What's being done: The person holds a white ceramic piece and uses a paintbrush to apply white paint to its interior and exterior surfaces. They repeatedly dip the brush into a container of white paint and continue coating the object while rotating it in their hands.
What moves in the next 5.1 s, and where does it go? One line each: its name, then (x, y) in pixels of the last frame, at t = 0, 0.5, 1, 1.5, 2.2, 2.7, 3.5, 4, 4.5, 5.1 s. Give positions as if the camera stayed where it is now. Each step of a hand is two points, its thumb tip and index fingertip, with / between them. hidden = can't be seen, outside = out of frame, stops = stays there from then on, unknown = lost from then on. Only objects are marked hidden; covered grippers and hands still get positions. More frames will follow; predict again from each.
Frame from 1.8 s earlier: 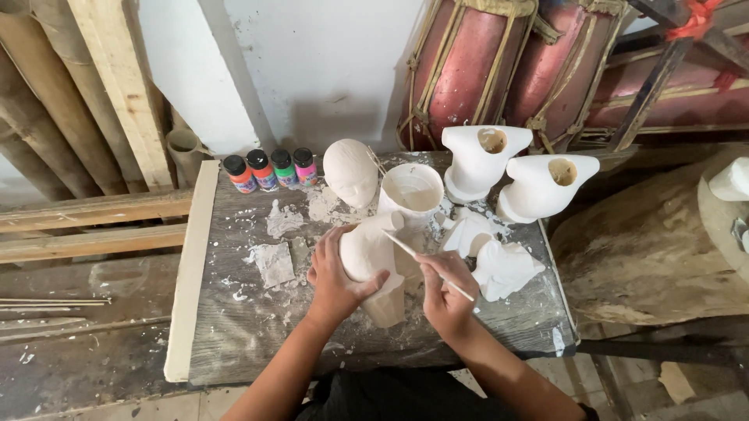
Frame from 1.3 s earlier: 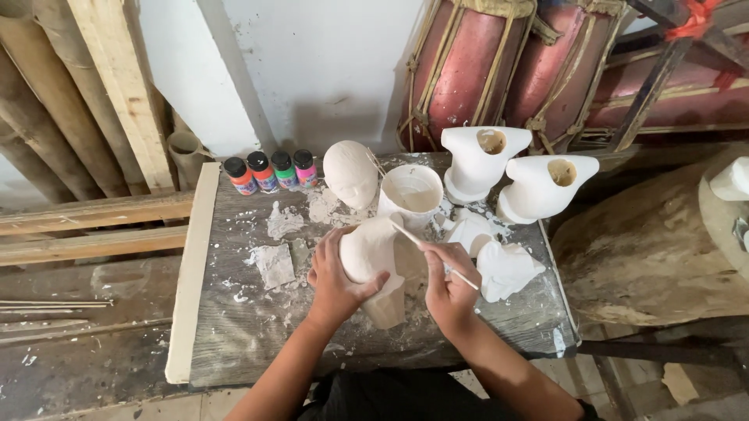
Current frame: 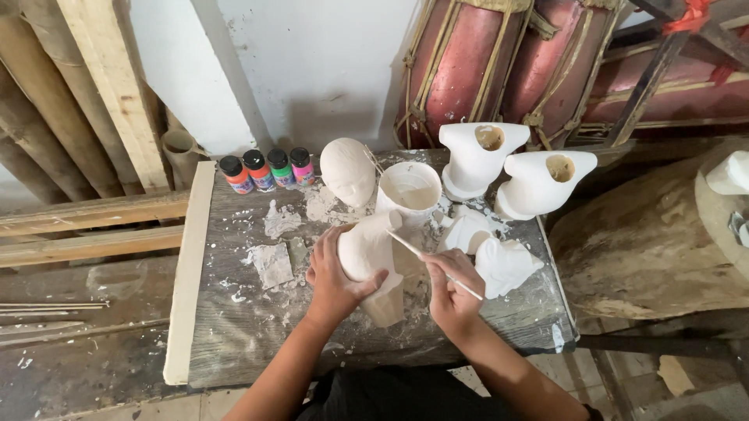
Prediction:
thin white paintbrush: (435, 265) (452, 250) (441, 260) (425, 274) (455, 227) (416, 177) (417, 183) stops
right hand: (429, 261)/(418, 258) (451, 250)/(438, 244) (443, 259)/(429, 256) (422, 274)/(409, 273) (458, 228)/(444, 223) (412, 179)/(418, 177) (413, 189)/(417, 198) (415, 191)/(420, 204) (414, 191)/(419, 204) (413, 187)/(412, 185)

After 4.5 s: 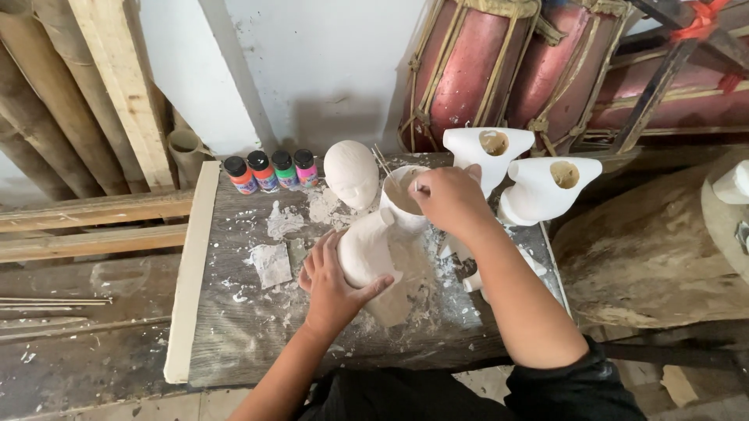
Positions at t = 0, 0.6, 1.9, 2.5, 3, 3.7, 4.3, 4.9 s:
thin white paintbrush: (421, 189) (421, 193) (433, 192) (442, 185) (452, 208) (418, 268) (432, 257) (429, 263)
right hand: (416, 195)/(422, 209) (416, 192)/(414, 190) (434, 189)/(425, 184) (450, 172)/(447, 173) (479, 197)/(475, 198) (438, 268)/(449, 266) (452, 258)/(459, 257) (453, 264)/(461, 260)

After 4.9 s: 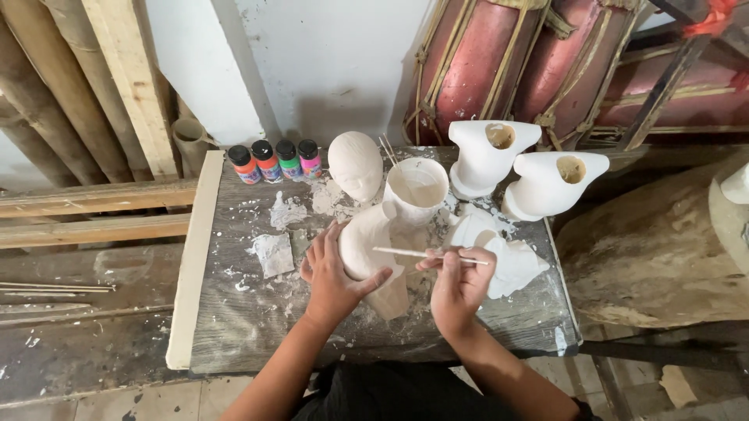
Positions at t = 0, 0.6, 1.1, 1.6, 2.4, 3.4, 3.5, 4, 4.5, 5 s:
thin white paintbrush: (429, 255) (429, 249) (440, 240) (442, 233) (445, 229) (435, 236) (441, 232) (409, 241) (406, 241) (416, 239)
right hand: (454, 256)/(462, 252) (451, 250)/(459, 247) (460, 242)/(469, 239) (463, 234)/(472, 229) (467, 233)/(475, 229) (455, 237)/(464, 232) (463, 234)/(469, 228) (430, 235)/(437, 228) (421, 234)/(428, 243) (430, 230)/(435, 241)

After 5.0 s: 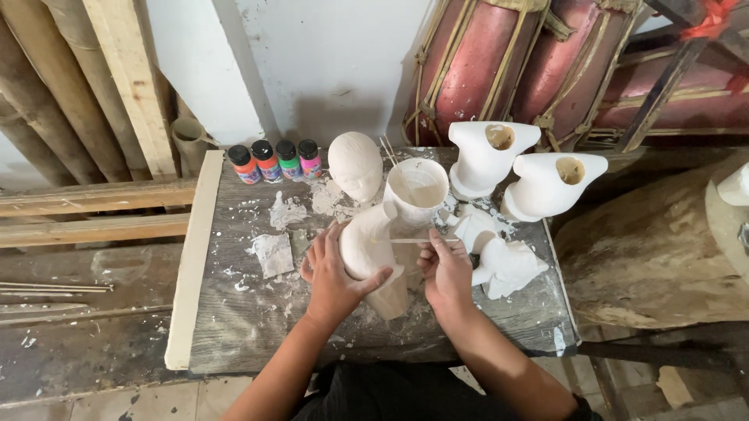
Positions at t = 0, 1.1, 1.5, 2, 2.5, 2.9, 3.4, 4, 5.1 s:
thin white paintbrush: (417, 240) (432, 254) (422, 258) (417, 263) (430, 258) (433, 253) (443, 178) (421, 176) (424, 186)
right hand: (431, 231)/(436, 242) (447, 257)/(460, 263) (436, 258)/(449, 264) (428, 260)/(442, 268) (445, 257)/(457, 266) (450, 254)/(458, 258) (458, 165)/(455, 170) (416, 176)/(410, 193) (415, 188)/(421, 201)

